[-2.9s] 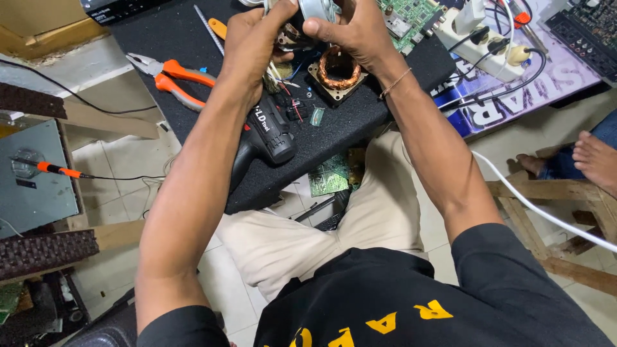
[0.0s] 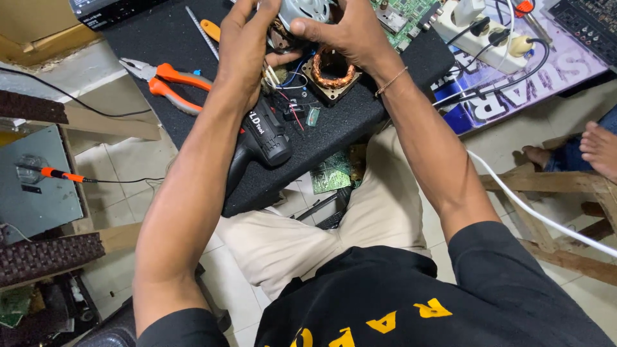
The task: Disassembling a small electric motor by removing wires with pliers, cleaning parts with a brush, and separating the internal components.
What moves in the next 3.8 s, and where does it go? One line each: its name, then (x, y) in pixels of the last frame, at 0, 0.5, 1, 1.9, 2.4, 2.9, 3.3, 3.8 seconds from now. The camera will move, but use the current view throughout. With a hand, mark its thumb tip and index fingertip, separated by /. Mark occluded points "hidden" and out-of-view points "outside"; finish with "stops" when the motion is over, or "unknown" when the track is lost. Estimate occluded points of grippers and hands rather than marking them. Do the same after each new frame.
left hand: (276, 3)/outside (275, 3)/outside (278, 3)/outside outside outside outside outside outside

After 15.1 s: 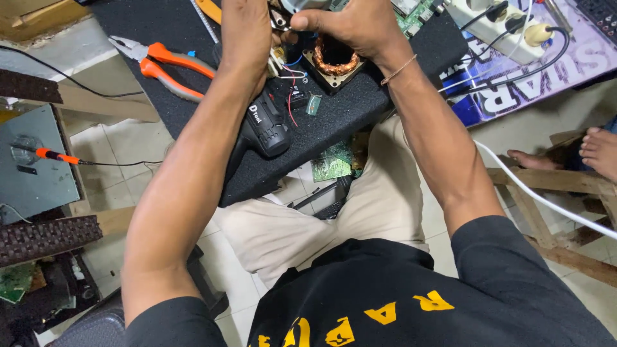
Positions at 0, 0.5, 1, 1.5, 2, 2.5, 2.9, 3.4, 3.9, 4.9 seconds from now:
motor stator body with wires: (280, 16) (285, 30) (285, 17) (279, 23) (275, 23) (278, 9) (277, 20) (281, 32) (278, 39) (277, 32)

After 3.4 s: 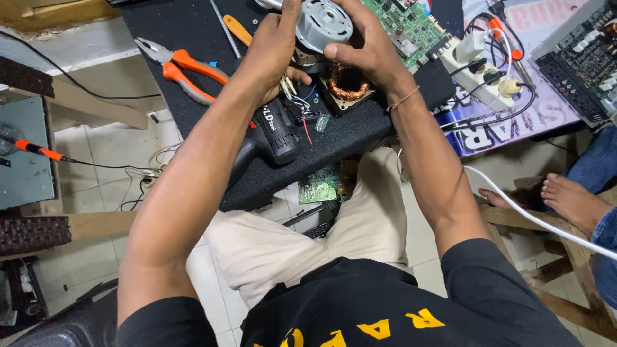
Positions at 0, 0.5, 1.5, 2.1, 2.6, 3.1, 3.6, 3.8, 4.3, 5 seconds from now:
silver motor end cover: (324, 24) (327, 32) (318, 24) (322, 29) (325, 18) outside (330, 1) outside outside outside
motor stator body with wires: (307, 53) (305, 58) (302, 53) (305, 57) (299, 41) (320, 30) (306, 26) (310, 24) (317, 4) outside
left hand: outside/(314, 25) (323, 10)/(322, 4) (302, 2)/(315, 10) (317, 14)/(319, 6) outside/(315, 15) outside (332, 40)/outside (328, 41)/outside (317, 20)/outside outside
right hand: (328, 53)/outside (328, 60)/(314, 0) (320, 44)/outside (324, 37)/outside (324, 43)/outside (340, 12)/outside (338, 10)/outside outside outside outside

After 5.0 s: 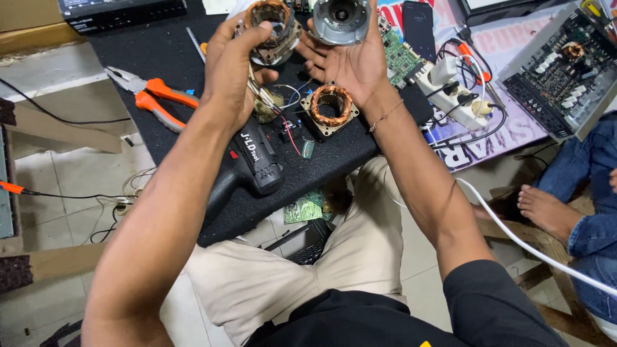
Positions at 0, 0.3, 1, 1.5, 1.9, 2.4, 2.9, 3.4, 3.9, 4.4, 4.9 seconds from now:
silver motor end cover: (340, 19) (335, 22) (334, 21) (332, 12) (330, 11) (318, 22) (322, 43) (309, 29) (293, 19) (315, 7) (340, 6)
motor stator body with wires: (270, 31) (255, 28) (176, 35) (249, 23) (267, 35) (273, 37) (279, 41) (271, 40) (264, 36) (279, 30) (284, 20)
left hand: (268, 29)/(259, 14) (250, 24)/(237, 0) (158, 16)/(152, 9) (253, 26)/(225, 0) (270, 40)/(252, 17) (275, 31)/(264, 16) (279, 32)/(275, 17) (243, 1)/(272, 9) outside/(277, 6) outside/(276, 4) (280, 34)/(266, 1)
right hand: (375, 5)/(308, 26) (364, 6)/(306, 22) (360, 4)/(304, 21) outside/(304, 19) outside/(302, 21) outside/(319, 14) (328, 26)/(319, 10) (319, 4)/outside outside (305, 15)/outside outside

